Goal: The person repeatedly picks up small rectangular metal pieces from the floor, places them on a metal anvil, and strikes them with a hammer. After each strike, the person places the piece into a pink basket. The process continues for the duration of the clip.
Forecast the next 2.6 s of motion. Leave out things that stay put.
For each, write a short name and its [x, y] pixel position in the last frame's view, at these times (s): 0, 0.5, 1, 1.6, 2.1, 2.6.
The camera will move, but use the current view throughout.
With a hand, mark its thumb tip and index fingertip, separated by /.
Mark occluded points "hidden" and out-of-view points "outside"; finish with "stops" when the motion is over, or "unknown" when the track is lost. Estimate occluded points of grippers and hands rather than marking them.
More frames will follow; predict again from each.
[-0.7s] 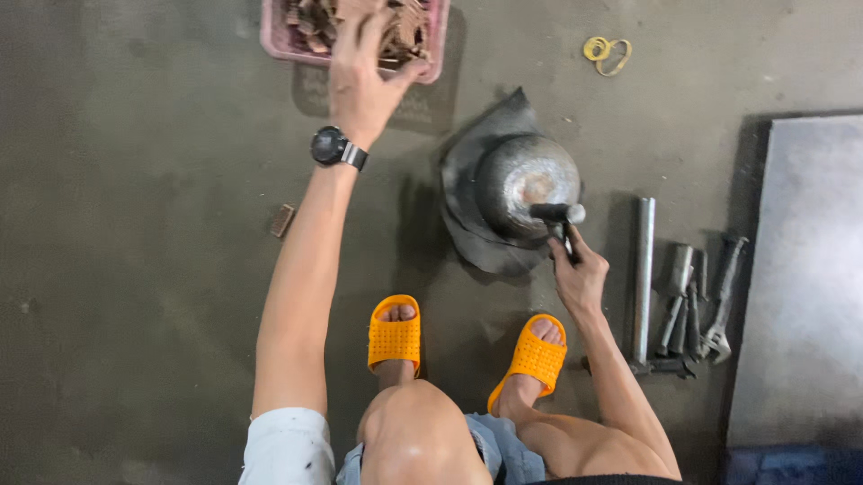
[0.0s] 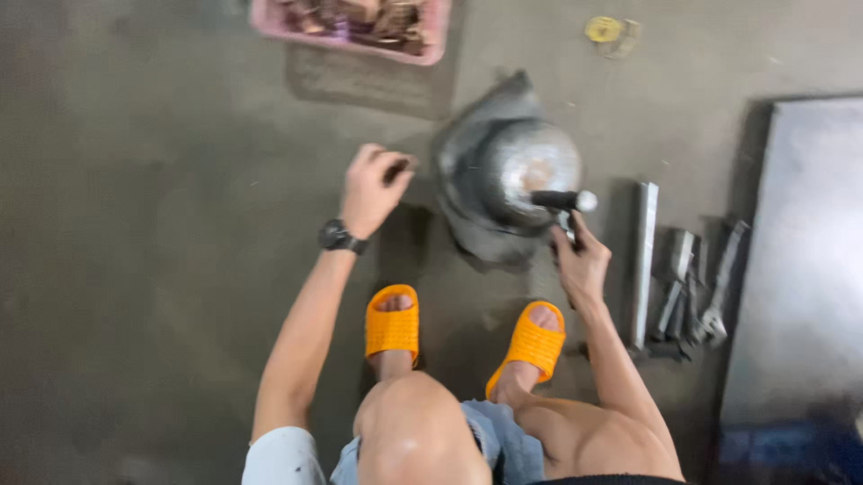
hammer: [565, 209] [569, 194] [564, 185] [560, 186] [581, 196] [560, 184]
small rectangular copper-colored metal piece: [395, 170] [534, 181] [539, 182] [528, 184] stops
left hand: [410, 173]/[406, 161] [524, 178]/[518, 176] [514, 181]/[516, 181] [523, 185]/[513, 180] [516, 188]/[521, 174] [523, 183]/[517, 173]
right hand: [559, 230]/[573, 213] [566, 221]/[578, 202] [565, 210]/[576, 187] [564, 212]/[572, 186] [577, 222]/[591, 200] [557, 210]/[568, 188]

